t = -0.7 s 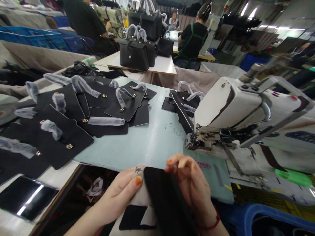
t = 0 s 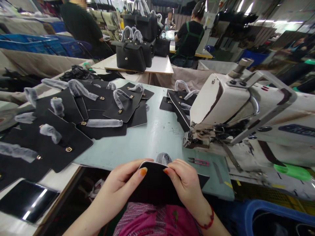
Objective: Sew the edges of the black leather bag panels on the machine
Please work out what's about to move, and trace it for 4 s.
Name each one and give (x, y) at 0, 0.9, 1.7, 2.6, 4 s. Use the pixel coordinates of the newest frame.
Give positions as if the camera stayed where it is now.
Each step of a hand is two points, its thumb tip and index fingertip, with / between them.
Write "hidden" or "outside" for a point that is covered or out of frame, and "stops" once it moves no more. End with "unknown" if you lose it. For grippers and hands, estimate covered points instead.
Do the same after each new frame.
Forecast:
black leather bag panel with wrapped handle: (157, 185) (130, 145) (157, 157) (175, 138) (173, 135)
left hand: (146, 170)/(153, 163) (128, 173)/(137, 157) (158, 167)/(160, 169) (180, 132)/(177, 131) (178, 135)/(177, 136)
right hand: (168, 169)/(166, 174) (149, 176)/(144, 158) (174, 174)/(165, 183) (189, 143)/(180, 149) (185, 140)/(176, 147)

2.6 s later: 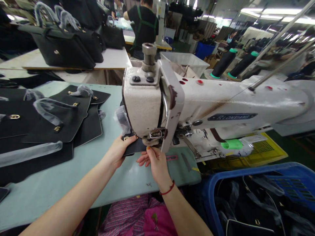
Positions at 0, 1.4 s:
left hand: (138, 136)/(137, 134) (137, 140)/(137, 141)

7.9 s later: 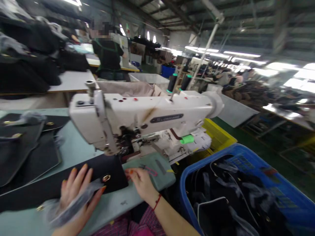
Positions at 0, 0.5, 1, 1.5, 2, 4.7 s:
black leather bag panel with wrapped handle: (76, 184) (66, 193) (72, 194) (76, 187) (70, 186) (86, 170)
left hand: (101, 186)/(97, 171) (92, 187)/(94, 180) (93, 187)/(95, 180) (93, 179)/(95, 171) (89, 174)/(94, 164) unknown
right hand: (130, 173)/(125, 174) (118, 174)/(121, 185) (118, 173)/(126, 184) (116, 167)/(124, 177) (116, 176)/(117, 190) (114, 160)/(117, 172)

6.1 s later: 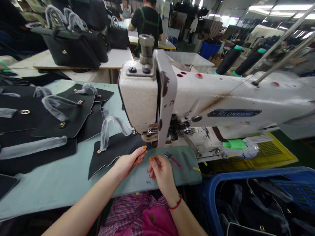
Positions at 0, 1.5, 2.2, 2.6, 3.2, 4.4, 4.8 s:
black leather bag panel with wrapped handle: (116, 148) (120, 171) (120, 175) (143, 181) (141, 189) (137, 184) (136, 176)
left hand: (145, 147)/(140, 158) (146, 143)/(150, 153) (147, 140)/(150, 137) (149, 142)/(150, 133) (136, 176)/(138, 165) (141, 157)/(139, 153) (141, 147)/(138, 142)
right hand: (151, 158)/(150, 162) (155, 162)/(152, 161) (141, 147)/(145, 160) (145, 149)/(152, 159) (148, 181)/(147, 185) (150, 171)/(156, 186) (148, 160)/(155, 173)

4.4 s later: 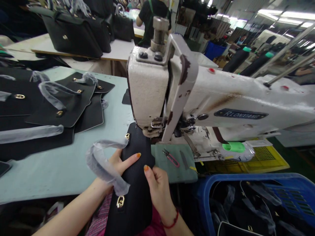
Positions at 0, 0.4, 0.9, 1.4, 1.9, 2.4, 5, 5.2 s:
black leather bag panel with wrapped handle: (134, 178) (133, 171) (134, 164) (134, 159) (132, 155) (128, 151) (126, 141) (128, 142)
left hand: (140, 152)/(137, 148) (140, 142)/(137, 137) (140, 134)/(136, 128) (140, 133)/(137, 127) (141, 133)/(141, 128) (142, 130)/(144, 123) unknown
right hand: (147, 167)/(152, 182) (146, 156)/(152, 170) (146, 146)/(149, 160) (148, 142)/(153, 155) (150, 139)/(149, 152) (149, 139)/(146, 151) (140, 139)/(136, 148) (142, 142)/(139, 150)

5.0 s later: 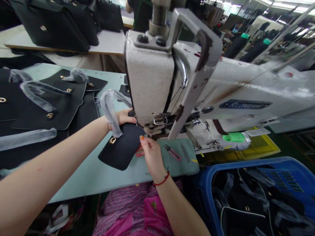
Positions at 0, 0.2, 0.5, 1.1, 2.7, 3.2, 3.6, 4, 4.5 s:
black leather bag panel with wrapped handle: (126, 140) (128, 141) (137, 147) (137, 142) (137, 147) (133, 147) (138, 148) (141, 145) (141, 145)
right hand: (141, 137)/(137, 146) (143, 139)/(141, 148) (148, 140)/(149, 150) (147, 146)/(150, 157) (147, 142)/(151, 155) (162, 146)/(157, 145) (155, 148)/(153, 150) (162, 138)/(163, 143) (159, 137)/(160, 141)

